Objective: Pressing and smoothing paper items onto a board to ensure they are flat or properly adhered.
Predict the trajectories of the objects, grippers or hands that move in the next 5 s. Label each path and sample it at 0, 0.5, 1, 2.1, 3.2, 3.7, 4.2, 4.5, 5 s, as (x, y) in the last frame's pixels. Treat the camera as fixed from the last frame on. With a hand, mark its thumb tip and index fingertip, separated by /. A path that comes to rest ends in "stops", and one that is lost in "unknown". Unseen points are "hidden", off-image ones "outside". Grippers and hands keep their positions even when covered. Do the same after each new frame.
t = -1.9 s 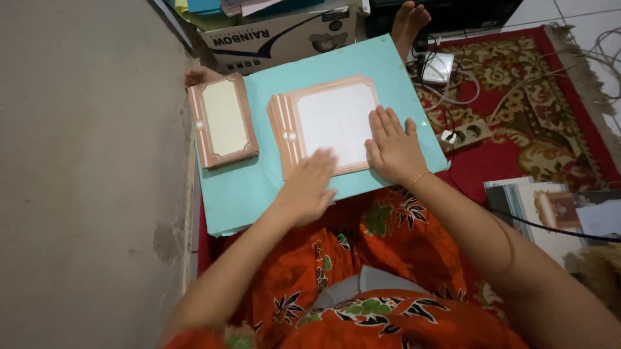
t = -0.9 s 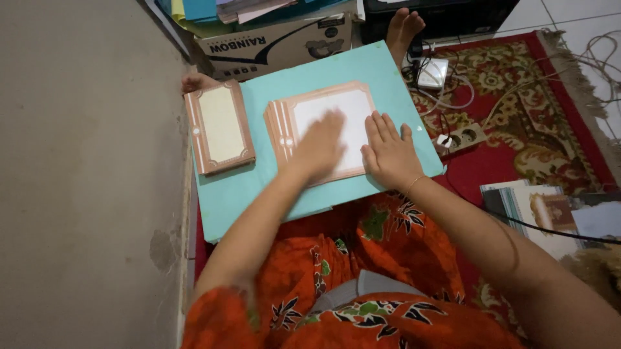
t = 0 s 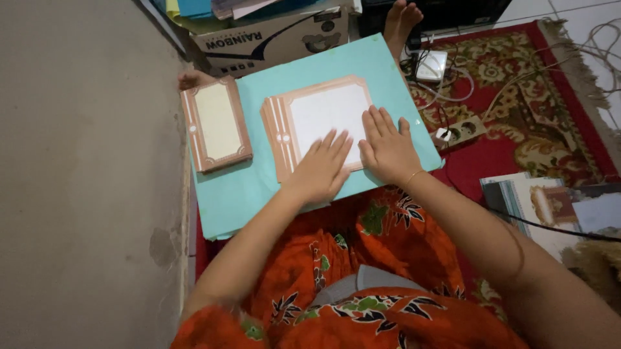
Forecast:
left hand: (346, 172)/(347, 138) (341, 170)/(336, 137) (351, 169)/(353, 135) (329, 193)/(330, 158) (329, 119)/(322, 91) (334, 116)/(326, 89) (317, 190)/(305, 158) (296, 177)/(284, 159) (210, 164)/(174, 168)
right hand: (362, 140)/(365, 115) (362, 141)/(366, 116) (361, 142)/(366, 116) (362, 141)/(366, 115) (361, 141)/(364, 116) (360, 142)/(364, 116) (361, 142)/(365, 116) (361, 142)/(366, 116) (358, 147)/(354, 122)

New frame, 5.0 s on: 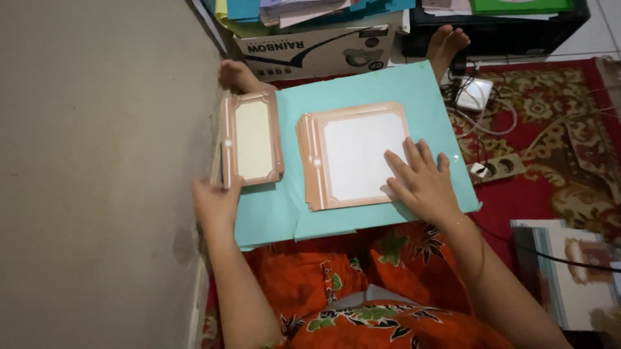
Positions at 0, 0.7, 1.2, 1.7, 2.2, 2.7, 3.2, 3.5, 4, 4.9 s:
brown-bordered folding card: (249, 139) (251, 139) (320, 119) (349, 153) (346, 155) (350, 159) stops
left hand: (242, 178)/(206, 177) (234, 178)/(230, 177) (323, 177)/(319, 172) (308, 204)/(282, 180) (324, 178)/(312, 144) (327, 178)/(314, 145) (330, 173)/(316, 147) stops
right hand: (391, 181)/(389, 154) (399, 171)/(400, 149) (329, 170)/(334, 124) (392, 180)/(392, 136) (377, 192)/(371, 153) (347, 191)/(345, 161) (341, 181)/(340, 151) (338, 155)/(340, 128) (371, 206)/(380, 175) (341, 158)/(343, 131)

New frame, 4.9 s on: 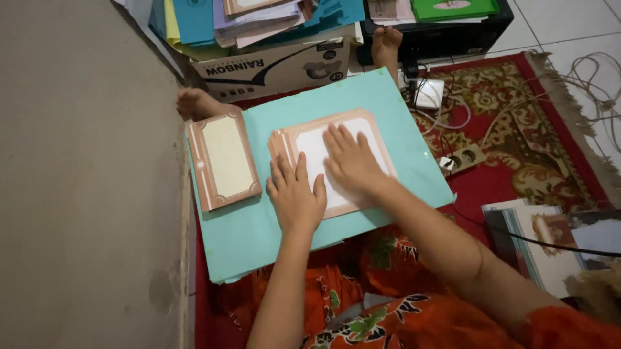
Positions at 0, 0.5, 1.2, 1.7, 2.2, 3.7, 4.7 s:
right hand: (328, 165)/(326, 138) (326, 163)/(324, 136) (369, 205)/(375, 175) (334, 194)/(328, 165) (334, 187)/(331, 156) (339, 199)/(334, 169) (325, 161)/(328, 135)

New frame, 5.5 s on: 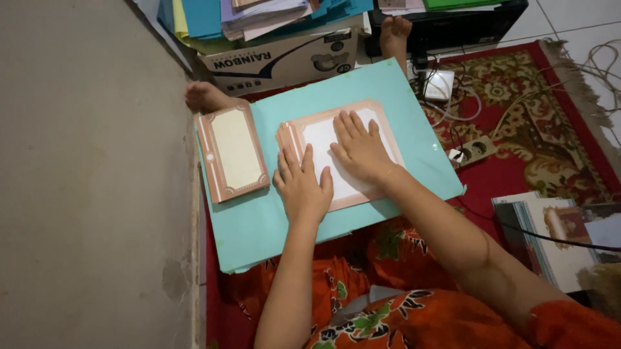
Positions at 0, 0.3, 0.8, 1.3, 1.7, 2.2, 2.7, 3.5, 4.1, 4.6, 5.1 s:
left hand: (327, 169)/(308, 147) (328, 171)/(308, 149) (327, 171)/(308, 149) (327, 169)/(308, 147) (326, 168)/(308, 148) (327, 170)/(309, 149) (326, 170)/(308, 149) (325, 167)/(307, 147) (357, 157)/(346, 129) (357, 167)/(350, 136) (356, 165)/(350, 133)
right hand: (333, 149)/(336, 124) (341, 198)/(343, 168) (344, 204)/(342, 173) (342, 180)/(339, 150) (380, 198)/(387, 168) (346, 180)/(343, 151) (335, 165)/(334, 137) (357, 205)/(355, 172) (377, 169)/(383, 141) stops

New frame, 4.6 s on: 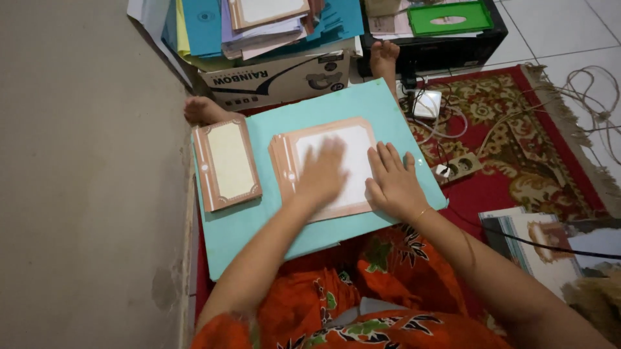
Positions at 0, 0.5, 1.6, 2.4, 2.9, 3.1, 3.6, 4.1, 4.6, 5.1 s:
left hand: (347, 175)/(341, 147) (346, 173)/(341, 144) (345, 171)/(334, 142) (357, 193)/(349, 162) (340, 233)/(334, 198) (324, 222)/(311, 189) (355, 204)/(345, 168) (351, 189)/(337, 156) (355, 172)/(337, 140) (343, 237)/(324, 196)

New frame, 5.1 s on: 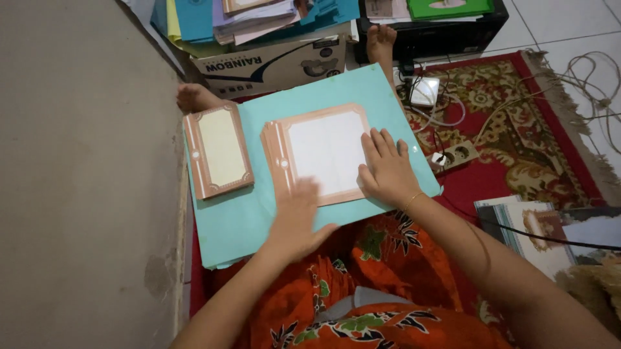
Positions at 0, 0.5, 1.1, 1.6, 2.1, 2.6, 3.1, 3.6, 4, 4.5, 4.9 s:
left hand: (336, 225)/(317, 183) (365, 204)/(345, 164) (364, 209)/(346, 165) (350, 218)/(338, 172) (352, 191)/(336, 152) (360, 215)/(346, 171) (360, 211)/(346, 169) (338, 220)/(327, 175) (341, 191)/(324, 152) (361, 218)/(347, 170) (351, 209)/(342, 162)

